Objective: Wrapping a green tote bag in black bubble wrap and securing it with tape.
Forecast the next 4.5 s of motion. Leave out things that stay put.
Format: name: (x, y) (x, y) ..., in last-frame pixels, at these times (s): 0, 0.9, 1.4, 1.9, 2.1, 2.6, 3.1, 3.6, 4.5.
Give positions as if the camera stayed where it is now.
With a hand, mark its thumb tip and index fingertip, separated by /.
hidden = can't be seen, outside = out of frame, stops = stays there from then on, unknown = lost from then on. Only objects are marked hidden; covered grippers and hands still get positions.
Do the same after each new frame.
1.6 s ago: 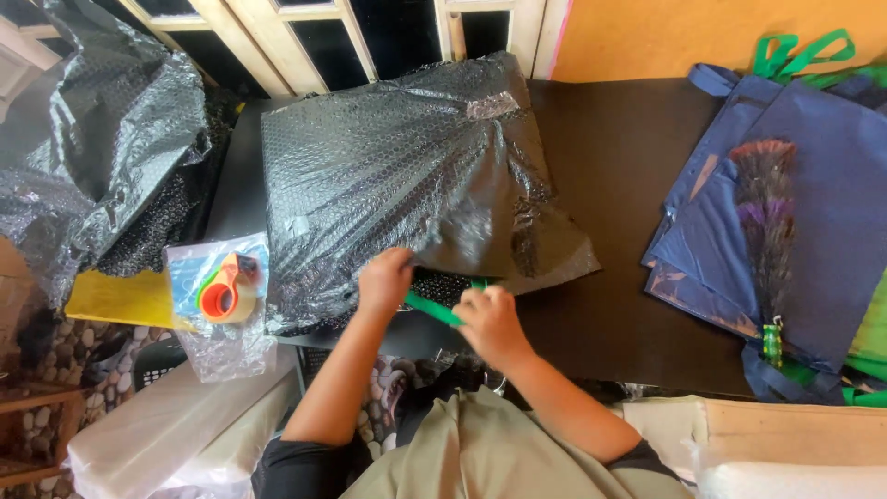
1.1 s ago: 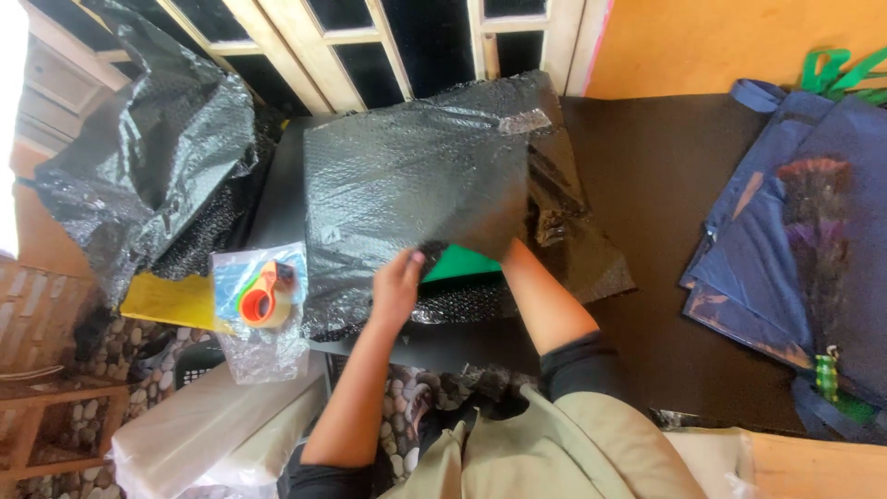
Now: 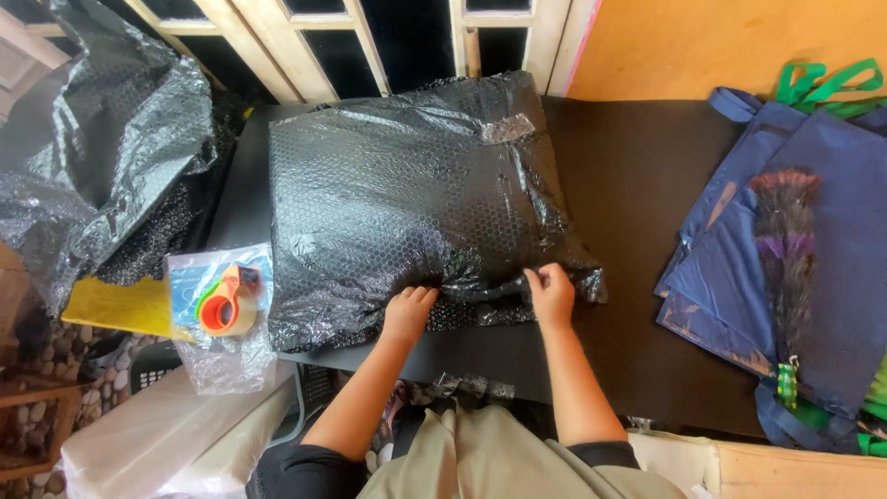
left hand: (424, 305)/(437, 289) (384, 315)/(372, 308) (425, 333)/(420, 283) (420, 311)/(426, 301) (421, 309)/(423, 294) (426, 287)/(424, 286) (425, 276)/(440, 266) (428, 272)/(432, 258) (428, 271)/(432, 259)
right hand: (525, 272)/(540, 273) (485, 281)/(493, 282) (479, 291)/(487, 292) (455, 296)/(457, 294) (461, 283)/(462, 286) (459, 274)/(469, 276) (461, 270)/(484, 263) (519, 381)/(518, 368) (506, 398)/(511, 402)

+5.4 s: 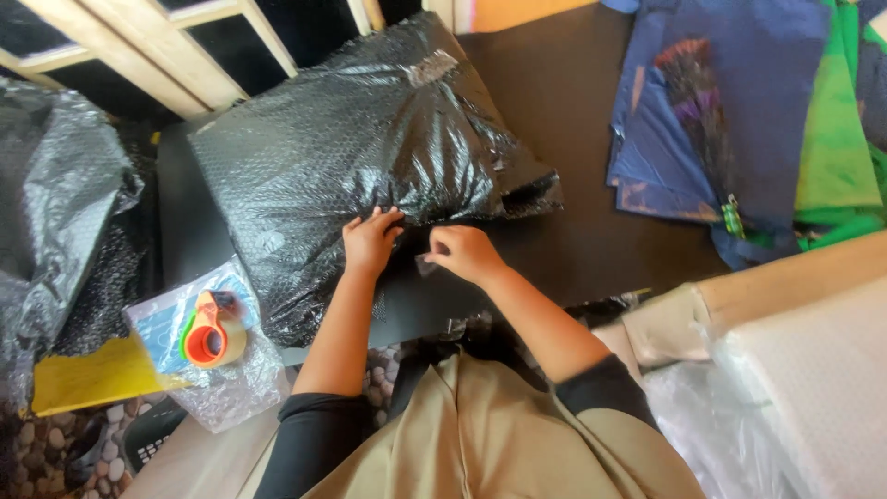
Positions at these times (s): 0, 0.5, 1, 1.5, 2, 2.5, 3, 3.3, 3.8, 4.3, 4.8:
black bubble wrap sheet: (360, 164) (361, 164) (366, 156) (366, 152) (360, 152) (357, 161) (347, 164) (341, 166) (335, 162) (337, 158) (343, 154)
piece of clear tape: (425, 263) (400, 218) (396, 209) (395, 213) hidden hidden hidden hidden hidden hidden hidden
left hand: (401, 230)/(400, 216) (397, 228)/(397, 216) (394, 213)/(391, 213) (391, 212)/(385, 211) (314, 292)/(312, 285) (270, 335)/(260, 332) (296, 329)/(277, 324) (286, 335)/(272, 328) (314, 332)/(297, 303) (299, 312)/(293, 308) (282, 309)/(274, 312)
right hand: (427, 262)/(441, 253) (405, 223)/(414, 214) (401, 222)/(402, 200) (404, 217)/(402, 204) (412, 232)/(391, 211) (327, 332)/(299, 314) (318, 316)/(307, 313) (322, 321)/(323, 325) (289, 318)/(301, 323) (280, 301)/(287, 302) (283, 297)/(283, 292)

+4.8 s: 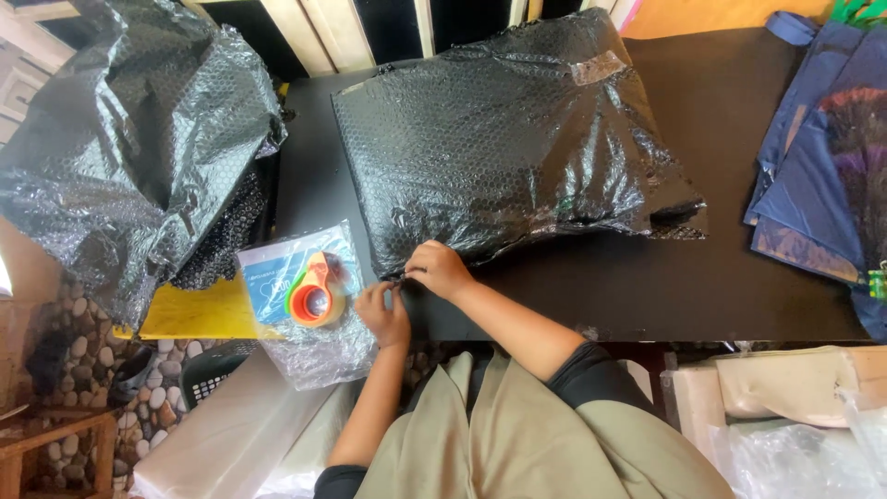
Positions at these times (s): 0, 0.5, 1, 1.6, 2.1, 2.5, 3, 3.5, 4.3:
black bubble wrap sheet: (496, 141) (504, 138) (495, 151) (495, 157) (499, 154) (502, 154) (500, 144) (501, 144) (520, 144)
piece of clear tape: (589, 333) (589, 333) (589, 333) (588, 334) (582, 325) (407, 283) (390, 268) (391, 263) hidden
left hand: (396, 285)/(392, 287) (391, 267)/(383, 277) (387, 269)/(370, 283) (392, 273)/(373, 289) (391, 271)/(372, 287) (391, 269)/(373, 285) (391, 272)/(375, 282) (398, 266)/(376, 282) (397, 264)/(392, 240)
right hand: (406, 274)/(409, 270) (411, 248)/(420, 231) (611, 308)/(613, 297) (599, 339)/(607, 347) (585, 333)/(588, 335) (419, 292)/(424, 283) (404, 265)/(411, 261) (401, 276)/(397, 260) (658, 204)/(684, 184)

